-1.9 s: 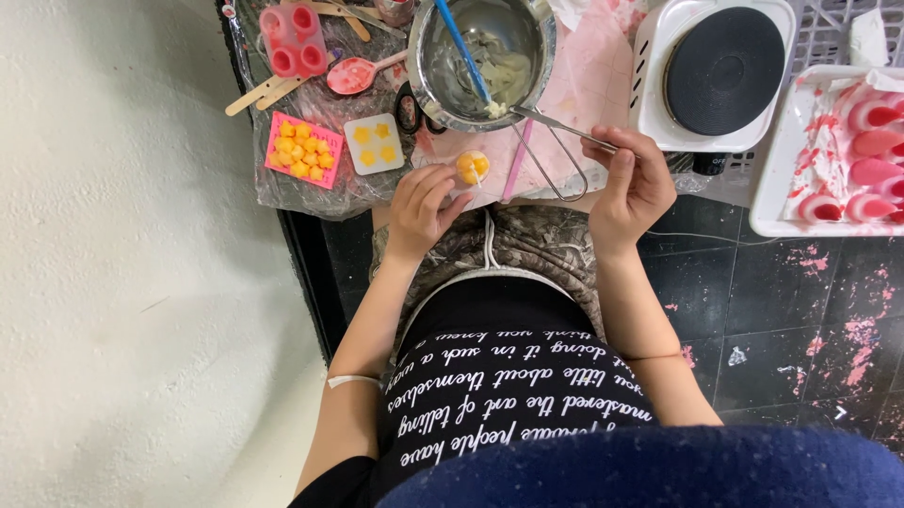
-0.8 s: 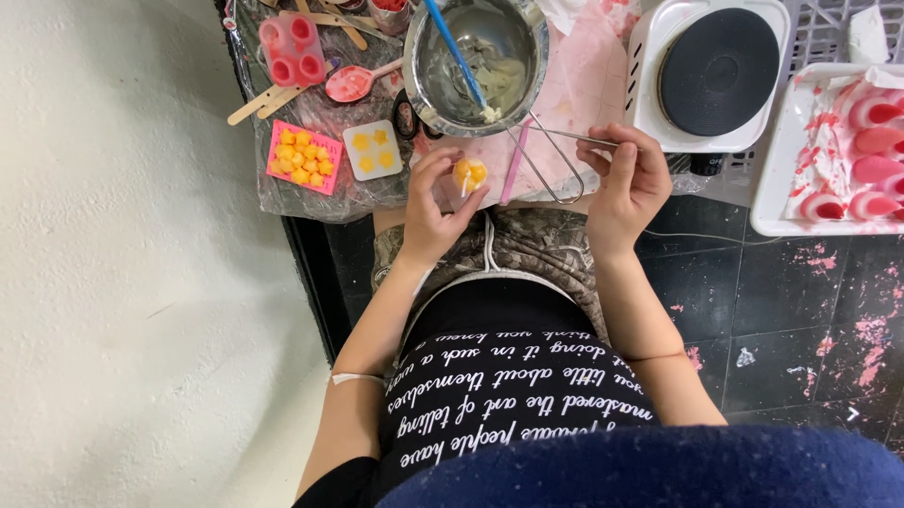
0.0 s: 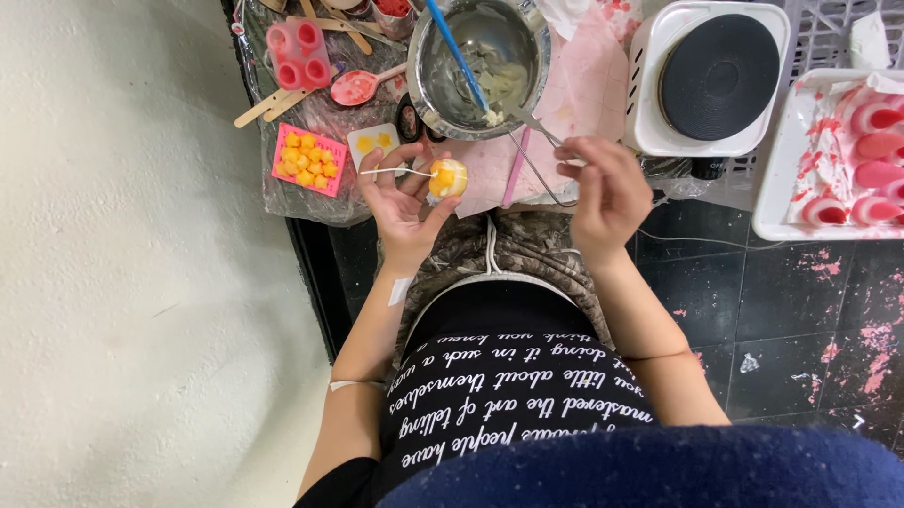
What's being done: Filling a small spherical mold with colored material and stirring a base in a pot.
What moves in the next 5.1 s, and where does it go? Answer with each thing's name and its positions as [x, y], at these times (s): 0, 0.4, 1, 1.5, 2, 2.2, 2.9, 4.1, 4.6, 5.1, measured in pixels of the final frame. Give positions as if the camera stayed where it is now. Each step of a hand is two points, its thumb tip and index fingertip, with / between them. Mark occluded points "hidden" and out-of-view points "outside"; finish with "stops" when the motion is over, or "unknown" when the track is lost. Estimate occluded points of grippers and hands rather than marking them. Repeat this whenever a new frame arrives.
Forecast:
small yellow spherical candle with wick: [448, 178] [452, 174] [463, 172] [462, 172] [461, 176] [461, 175] [401, 170] [334, 174] [428, 169] [604, 135]
thin metal palette knife: [544, 133] [521, 145] [515, 136] [522, 124] [528, 113] [542, 115] [504, 139] [388, 145] [411, 139] [434, 133]
left hand: [458, 201]/[384, 149] [467, 194]/[425, 148] [459, 184]/[453, 171] [461, 182]/[459, 171] [452, 191]/[424, 149] [476, 199]/[443, 145] [413, 186]/[372, 143] [357, 187]/[278, 154] [438, 196]/[403, 146] [586, 158]/[607, 122]
right hand: [593, 157]/[582, 138] [539, 170]/[527, 154] [518, 165]/[511, 145] [517, 165]/[510, 145] [559, 147]/[555, 135] [569, 147]/[567, 129] [535, 185]/[530, 174] [429, 205]/[415, 194] [450, 211]/[464, 147] [579, 160]/[653, 81]

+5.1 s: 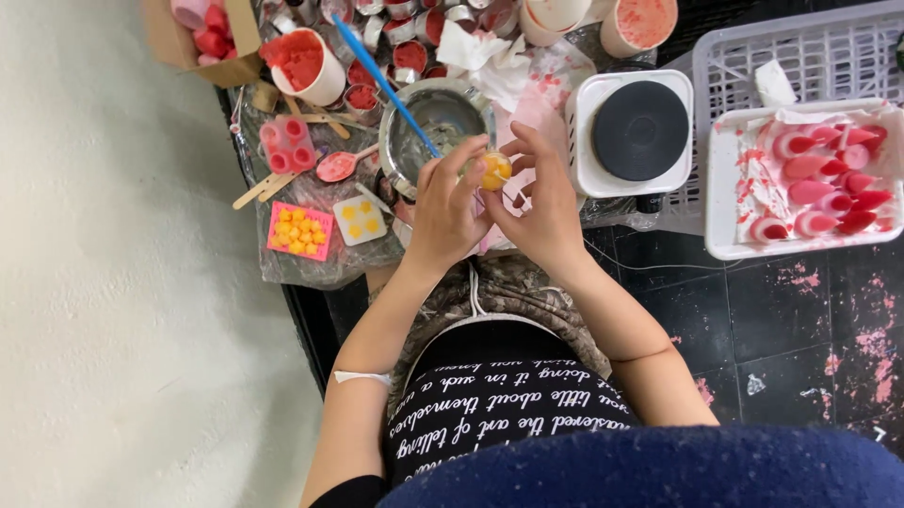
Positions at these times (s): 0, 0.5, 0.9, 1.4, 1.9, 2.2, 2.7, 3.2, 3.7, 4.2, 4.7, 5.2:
small yellow spherical candle with wick: [493, 171] [651, 81] outside outside outside outside outside stops
steel melting pot with wire handle: [436, 135] [436, 135] [436, 135] [436, 135] [436, 135] [436, 135] [436, 135] [436, 135] [473, 146] [524, 140] [653, 128] [675, 121]
left hand: [497, 193]/[481, 160] [557, 136]/[556, 113] [605, 11]/outside [562, 3]/outside [562, 36]/outside [569, 39]/outside [577, 41]/outside [496, 120]/[504, 120] [435, 170]/[414, 137] [502, 159]/[475, 111] [481, 199]/[470, 151] [482, 171]/[464, 122]
right hand: [487, 195]/[515, 125] [600, 131]/[655, 44] [629, 39]/outside [613, 16]/outside [599, 44]/outside [622, 61]/outside [649, 107]/[678, 38] [629, 140]/[633, 134] [544, 219]/[567, 184] [585, 233]/[605, 227] [679, 230]/[702, 233] [712, 233]/[712, 215]

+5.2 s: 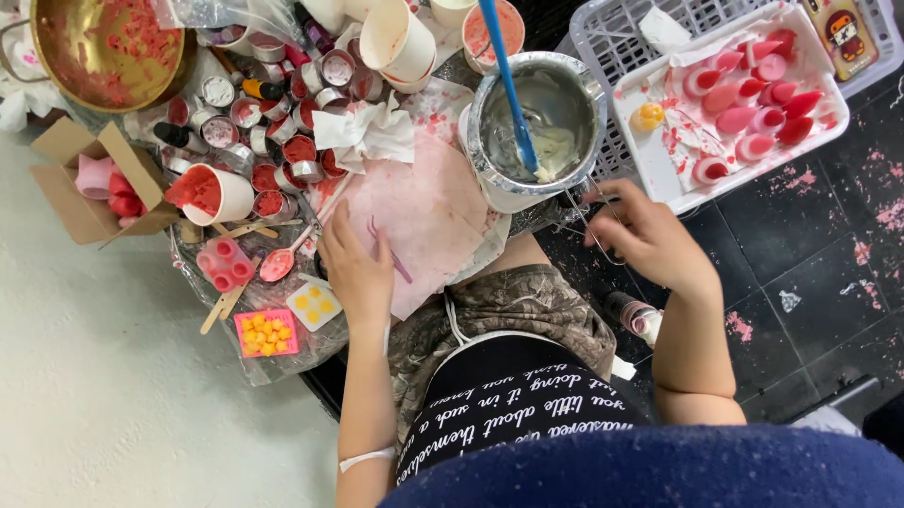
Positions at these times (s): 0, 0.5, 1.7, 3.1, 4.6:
steel melting pot with wire handle: [538, 123] [534, 123] [537, 140] [535, 146] [531, 148]
blue silicone spatula: [507, 79] [507, 79] [637, 129] [628, 146] [612, 129]
left hand: [382, 231]/[344, 202] [560, 255]/[573, 238] [502, 244]/[486, 202] [494, 240]/[480, 196] [477, 234]/[468, 190]
right hand: [597, 221]/[595, 201] [556, 211]/[592, 190] [637, 101]/[638, 110] [630, 115]/[616, 157] [628, 120]/[635, 107]

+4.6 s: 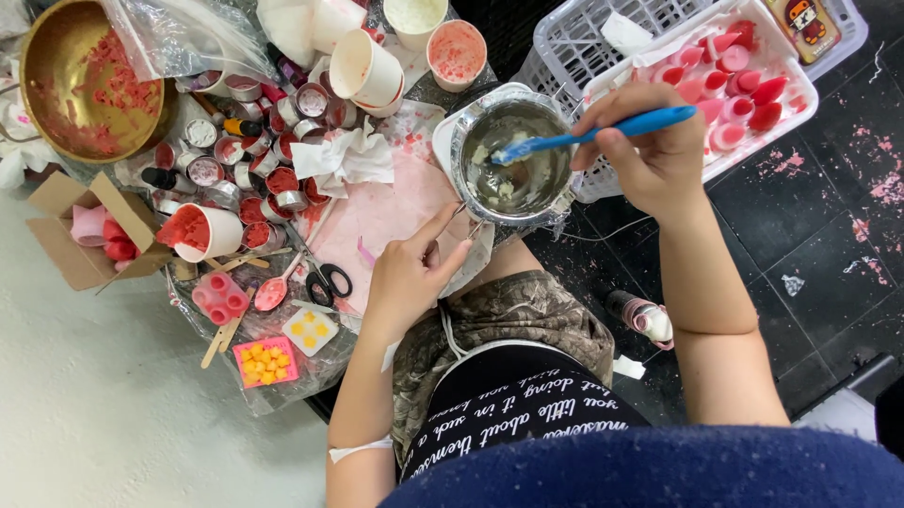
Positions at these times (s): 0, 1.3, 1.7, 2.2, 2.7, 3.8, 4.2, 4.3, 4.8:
blue silicone spatula: [593, 135] [613, 158] [595, 137] [573, 106] [566, 135] [575, 137] [606, 134] [605, 138] [635, 157]
left hand: [465, 249]/[455, 205] [473, 244]/[461, 203] [467, 245]/[454, 205] [457, 260]/[453, 203] [451, 249]/[449, 197] [459, 249]/[446, 199] [457, 249]/[445, 199] [456, 251]/[445, 200] [455, 252]/[423, 187]
right hand: [603, 131]/[610, 117] [619, 141]/[626, 137] [582, 134]/[611, 107] [562, 110]/[581, 92] [549, 139]/[557, 127] [579, 126]/[593, 97] [623, 127]/[624, 118] [649, 138]/[632, 128] [680, 156]/[666, 156]

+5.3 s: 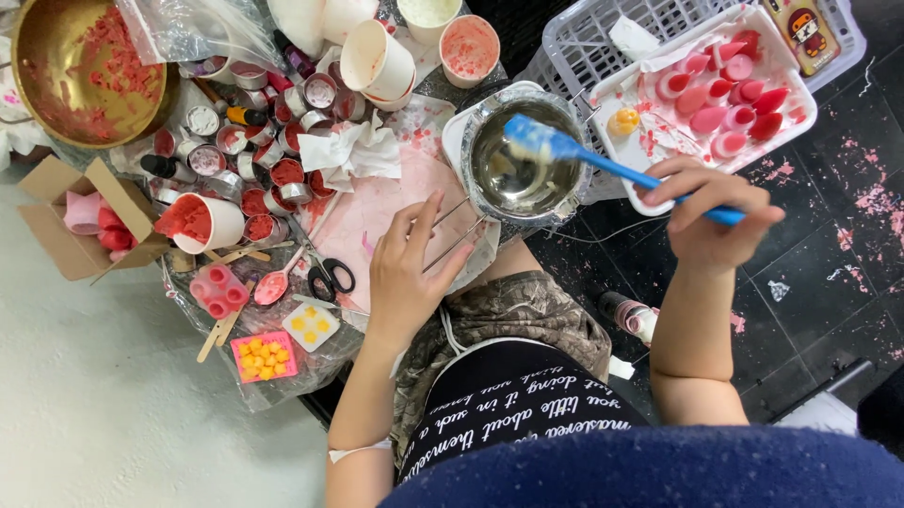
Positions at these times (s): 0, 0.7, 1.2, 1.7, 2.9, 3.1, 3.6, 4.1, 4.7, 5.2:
blue silicone spatula: [621, 171] [625, 174] [634, 174] [604, 184] [648, 178] [620, 123] [604, 150] [603, 155] [601, 138] [632, 116]
left hand: [470, 248]/[440, 192] [473, 248]/[465, 208] stops
right hand: [779, 218]/[679, 225] [788, 188]/[692, 210] [744, 214]/[692, 216] [654, 207]/[638, 218] [769, 199]/[697, 185] [681, 86]/[643, 112] [662, 134]/[626, 134] [660, 124]/[620, 143] [652, 111]/[615, 131] [771, 61]/[688, 102]

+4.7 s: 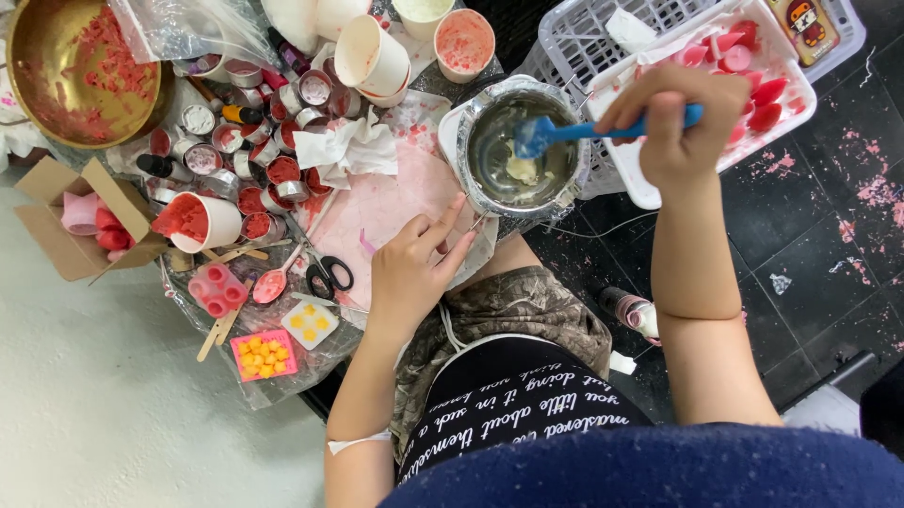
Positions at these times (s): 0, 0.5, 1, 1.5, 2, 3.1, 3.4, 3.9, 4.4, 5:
blue silicone spatula: [605, 128] [636, 106] [637, 121] [560, 126] [607, 134] [617, 155] [605, 146] [613, 133] [588, 113] [599, 113]
right hand: [658, 100]/[619, 121] [779, 50]/[693, 93] [669, 121]/[675, 102] [590, 149]/[573, 143] [640, 131]/[637, 119] [615, 153]/[675, 129] [601, 145]/[653, 133] [612, 128]/[665, 113] [591, 111]/[624, 97] [617, 110]/[621, 104]

